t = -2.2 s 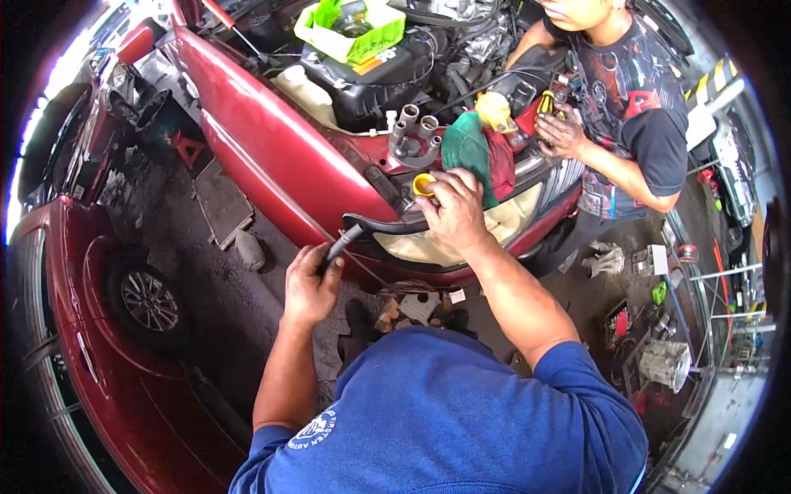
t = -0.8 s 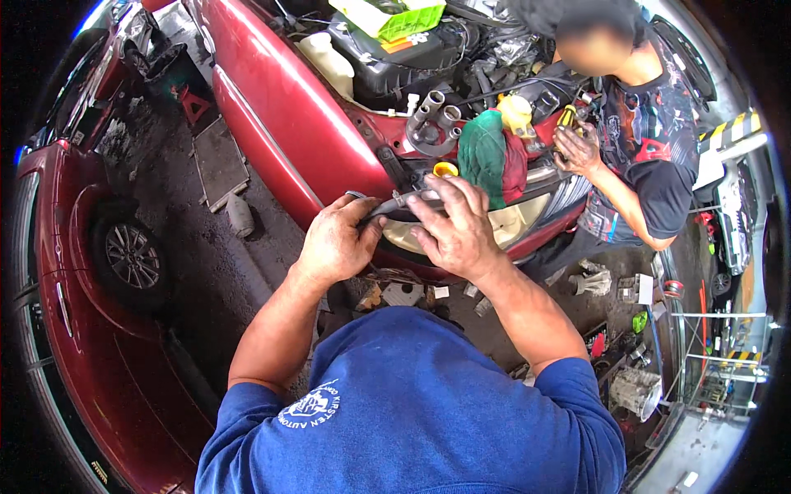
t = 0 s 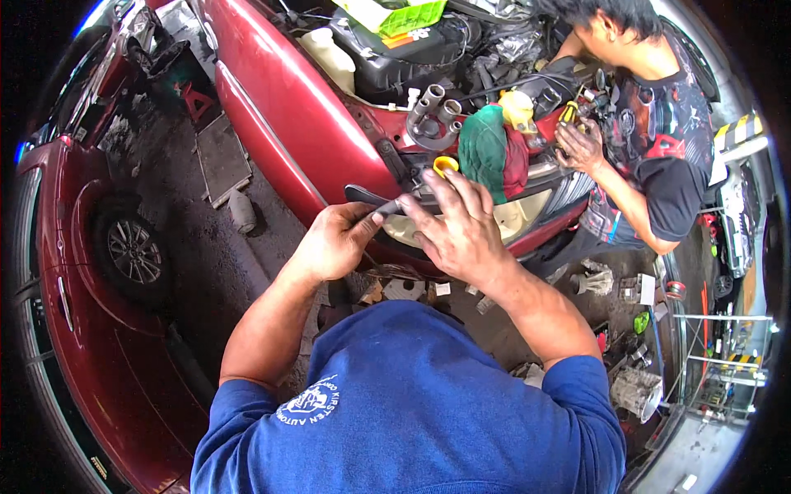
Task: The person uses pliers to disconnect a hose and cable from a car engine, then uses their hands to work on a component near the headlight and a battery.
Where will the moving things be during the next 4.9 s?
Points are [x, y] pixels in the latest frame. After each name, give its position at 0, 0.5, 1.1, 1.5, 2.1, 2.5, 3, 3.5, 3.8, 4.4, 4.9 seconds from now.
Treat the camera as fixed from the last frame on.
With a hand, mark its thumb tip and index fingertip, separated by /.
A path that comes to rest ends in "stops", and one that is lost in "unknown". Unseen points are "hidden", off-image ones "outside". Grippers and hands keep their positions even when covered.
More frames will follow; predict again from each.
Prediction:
short black rubber hose with clamps: [371, 220] [368, 231] [369, 225] [376, 219] [371, 220] [363, 225] [374, 236] [359, 229] [370, 232] [327, 197] [342, 186]
left hand: [378, 211]/[378, 215] [368, 208]/[388, 228] [379, 228]/[377, 209] [376, 226]/[380, 206] [373, 229]/[372, 206] [376, 227]/[371, 211] [374, 228]/[385, 239] [372, 232]/[367, 213] [380, 237]/[374, 218] [316, 195]/[315, 185] [335, 187]/[332, 174]
right hand: [427, 227]/[409, 195] [422, 215]/[392, 194] [428, 223]/[412, 182] [415, 243]/[406, 188] [414, 243]/[405, 192] [416, 241]/[403, 195] [425, 243]/[401, 213] [419, 244]/[404, 197] [417, 239]/[407, 192] [441, 182]/[444, 166] [442, 179]/[449, 165]

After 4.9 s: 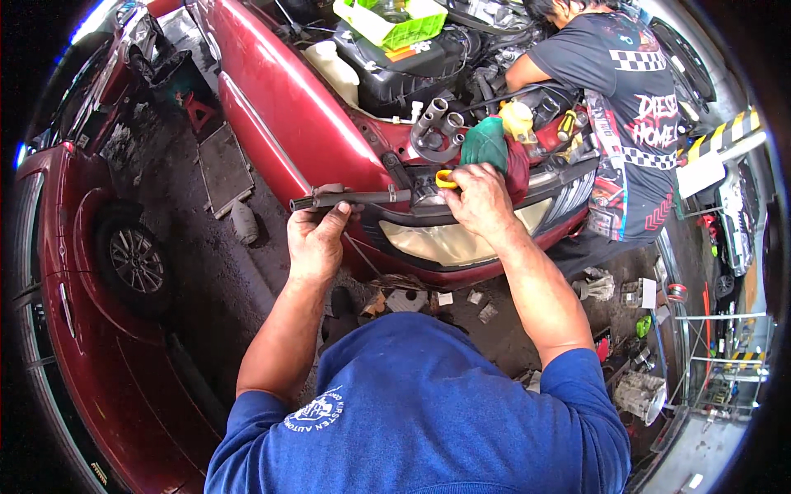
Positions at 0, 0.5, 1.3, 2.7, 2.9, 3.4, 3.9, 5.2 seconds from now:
short black rubber hose with clamps: [350, 198] [363, 193] [371, 218] [353, 190] [351, 187] [359, 201] [373, 213] [382, 233]
left hand: [343, 199]/[340, 185] [358, 196]/[357, 186] [372, 219]/[369, 204] [339, 181]/[340, 186] [332, 178]/[335, 184] [353, 204]/[348, 190] [367, 216]/[368, 200] [380, 236]/[376, 217]
right hand: [447, 190]/[453, 176] [428, 216]/[430, 177] [423, 228]/[429, 179] [419, 226]/[417, 171] [416, 227]/[411, 180] [414, 232]/[423, 185] [403, 250]/[413, 201] [414, 266]/[414, 226]

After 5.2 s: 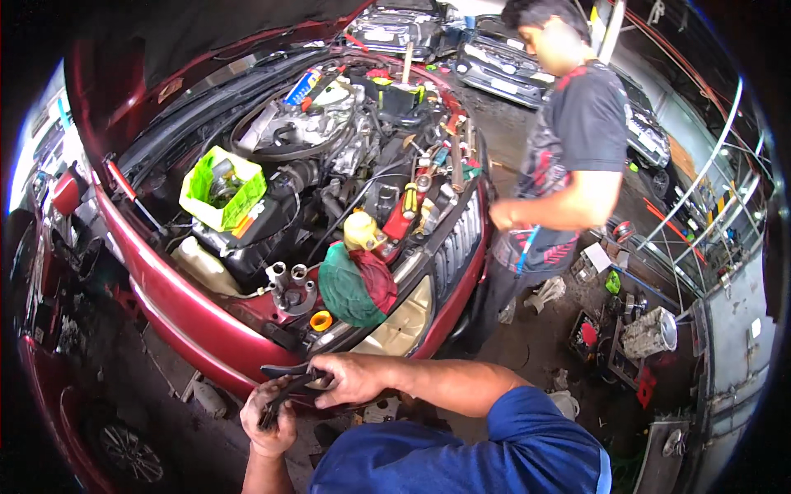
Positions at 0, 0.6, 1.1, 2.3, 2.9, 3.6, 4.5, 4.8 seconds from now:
short black rubber hose with clamps: [285, 391] [265, 370] [246, 380] [216, 364] [237, 391] [226, 395] [292, 344] [329, 359]
small yellow plastic cap: [321, 321] [321, 321] [321, 321] [321, 321] [321, 321] [312, 318] [395, 344] [473, 400]
left hand: [285, 394]/[274, 383] [250, 372]/[248, 373] [250, 382]/[241, 375] [206, 353]/[208, 349] [247, 394]/[242, 379] [235, 393]/[238, 390] [300, 371]/[297, 354] [337, 355]/[338, 350]
right hand: [322, 406]/[310, 374] [315, 380]/[292, 348] [297, 386]/[276, 339] [278, 388]/[252, 346] [259, 383]/[235, 360] [308, 327]/[321, 296] [392, 354]/[413, 326] [466, 406]/[488, 392]

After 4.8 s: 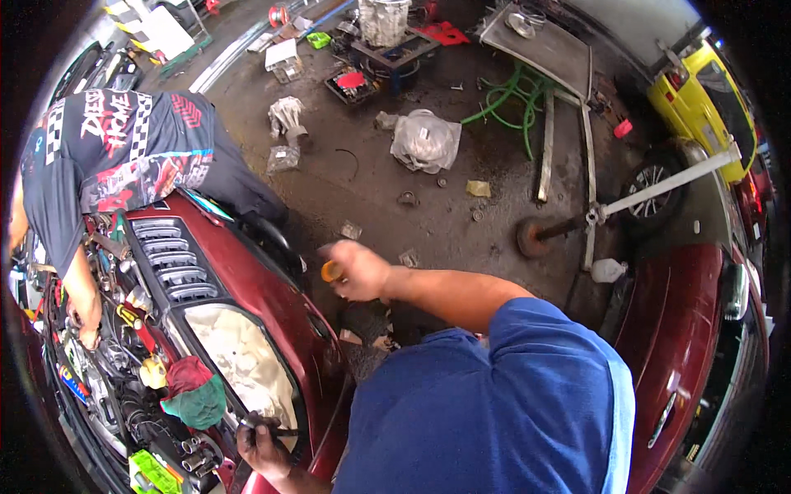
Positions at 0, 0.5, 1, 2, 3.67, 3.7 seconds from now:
short black rubber hose with clamps: [266, 429] [281, 306] [303, 179] [313, 220] [222, 101] [219, 102]
small yellow plastic cap: [332, 272] [467, 224] [482, 146] [502, 52] hidden hidden
left hand: [261, 422]/[259, 418] [288, 307]/[285, 299] [310, 181]/[308, 179] [316, 220]/[316, 222] [226, 96]/[223, 105] [223, 97]/[221, 105]
right hand: [338, 282]/[325, 254] [464, 225]/[474, 209] [480, 147]/[495, 138] [499, 48]/[511, 48] [343, 48]/[346, 49] [338, 43]/[341, 45]

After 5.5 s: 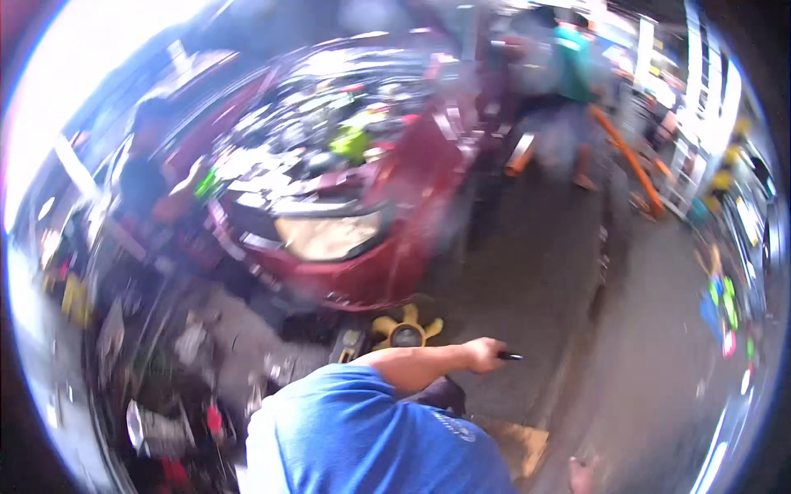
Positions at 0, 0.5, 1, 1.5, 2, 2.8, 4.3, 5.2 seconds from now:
short black rubber hose with clamps: [504, 356] [474, 309] [408, 325] [398, 359] [401, 341] [458, 283] [367, 212] hidden
left hand: [494, 360]/[496, 353] [471, 313]/[474, 306] [412, 326]/[411, 325] [399, 359]/[399, 363] [405, 344]/[405, 345] [459, 288]/[458, 287] [373, 215]/[371, 203] [304, 140]/[303, 140]
right hand: [567, 455]/[588, 442] [566, 294]/[576, 261] [545, 323]/[555, 312] [530, 287]/[540, 278] [539, 287]/[547, 280] [582, 310]/[589, 313] [472, 212]/[467, 191] [379, 162]/[373, 142]

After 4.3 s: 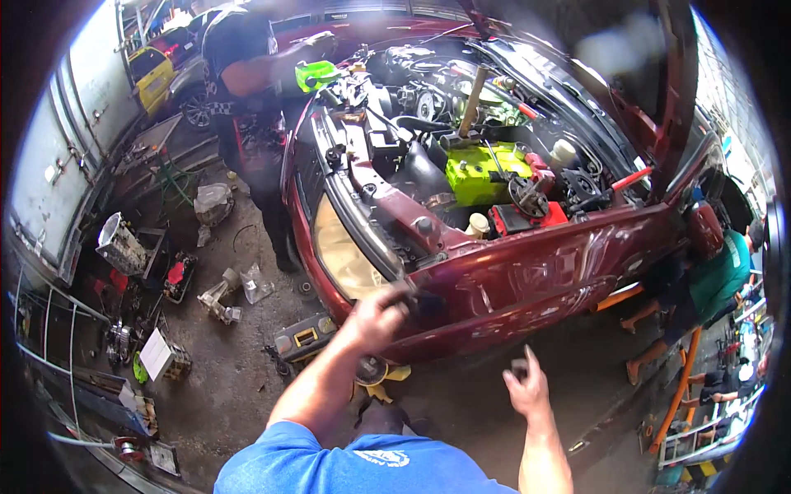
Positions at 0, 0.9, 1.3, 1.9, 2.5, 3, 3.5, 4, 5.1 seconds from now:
short black rubber hose with clamps: [402, 294] hidden hidden hidden [438, 234] [513, 423] [604, 470] [651, 438] [663, 448]
left hand: [404, 304]/[416, 286] [435, 118]/[435, 118] [430, 107]/[431, 108] [439, 95]/[436, 94] [440, 240]/[445, 225] [510, 429]/[512, 421] [604, 471]/[600, 469] [650, 439]/[648, 440] [666, 450]/[661, 450]
right hand: [508, 374]/[529, 347] [477, 237]/[493, 209] [475, 239]/[492, 212] [474, 242]/[489, 214] [479, 236]/[501, 207] outside outside outside outside

